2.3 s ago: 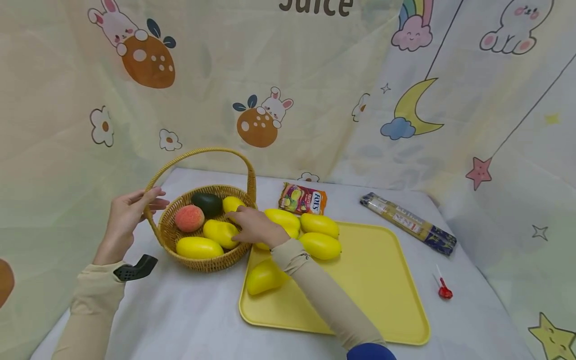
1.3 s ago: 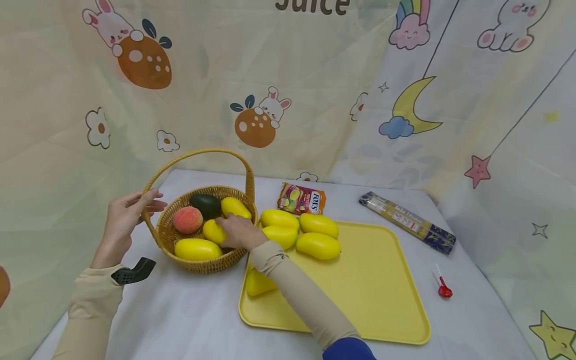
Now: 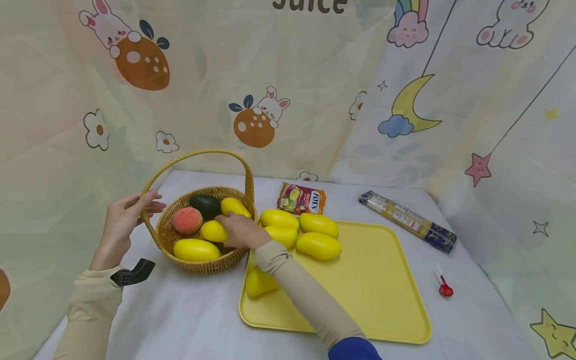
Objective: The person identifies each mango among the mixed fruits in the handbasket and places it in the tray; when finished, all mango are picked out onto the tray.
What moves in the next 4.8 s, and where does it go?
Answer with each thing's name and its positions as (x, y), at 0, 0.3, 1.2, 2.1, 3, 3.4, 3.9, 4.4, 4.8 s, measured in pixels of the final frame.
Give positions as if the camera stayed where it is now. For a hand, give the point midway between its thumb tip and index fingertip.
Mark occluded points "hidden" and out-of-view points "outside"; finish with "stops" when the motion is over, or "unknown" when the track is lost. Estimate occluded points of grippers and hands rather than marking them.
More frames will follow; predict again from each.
yellow mango: (216, 231) (221, 228) (254, 230) (305, 246) (306, 262) (305, 264) (305, 274) stops
right hand: (220, 232) (225, 230) (257, 230) (309, 248) (313, 265) (311, 268) (299, 254) (237, 242) (208, 243)

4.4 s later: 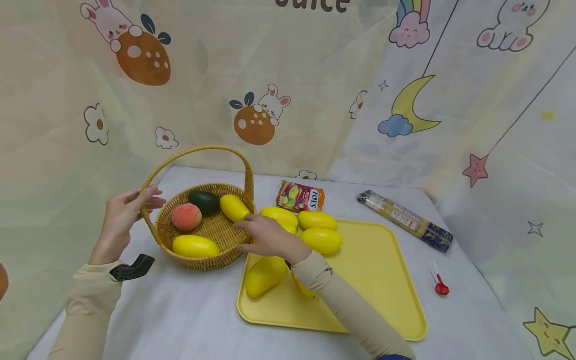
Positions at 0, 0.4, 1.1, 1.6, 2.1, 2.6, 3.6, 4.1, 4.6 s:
yellow mango: (195, 247) (195, 247) (192, 246) (190, 245) (191, 243) (203, 233) (260, 210) (314, 214) (347, 222)
right hand: (237, 239) (208, 240) (201, 245) (196, 247) (198, 247) (207, 235) (268, 213) (324, 217) (357, 224)

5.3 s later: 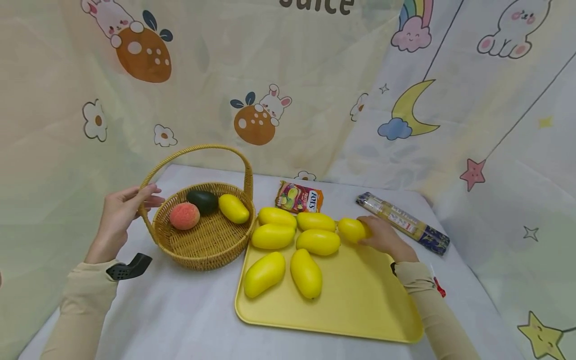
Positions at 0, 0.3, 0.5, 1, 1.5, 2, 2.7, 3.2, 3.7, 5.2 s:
right hand: (361, 232) (359, 235) (358, 234) (356, 232) (332, 220) (275, 211) (231, 211) (228, 210) (227, 210) (233, 220)

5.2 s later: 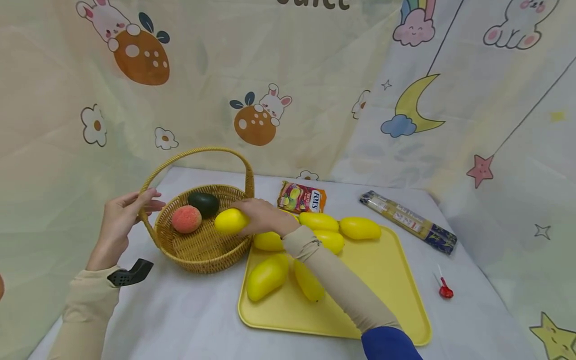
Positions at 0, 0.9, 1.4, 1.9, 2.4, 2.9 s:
yellow mango: (231, 222) (332, 230) (359, 243) (362, 252) stops
right hand: (234, 223) (335, 231) (364, 245) (367, 254) stops

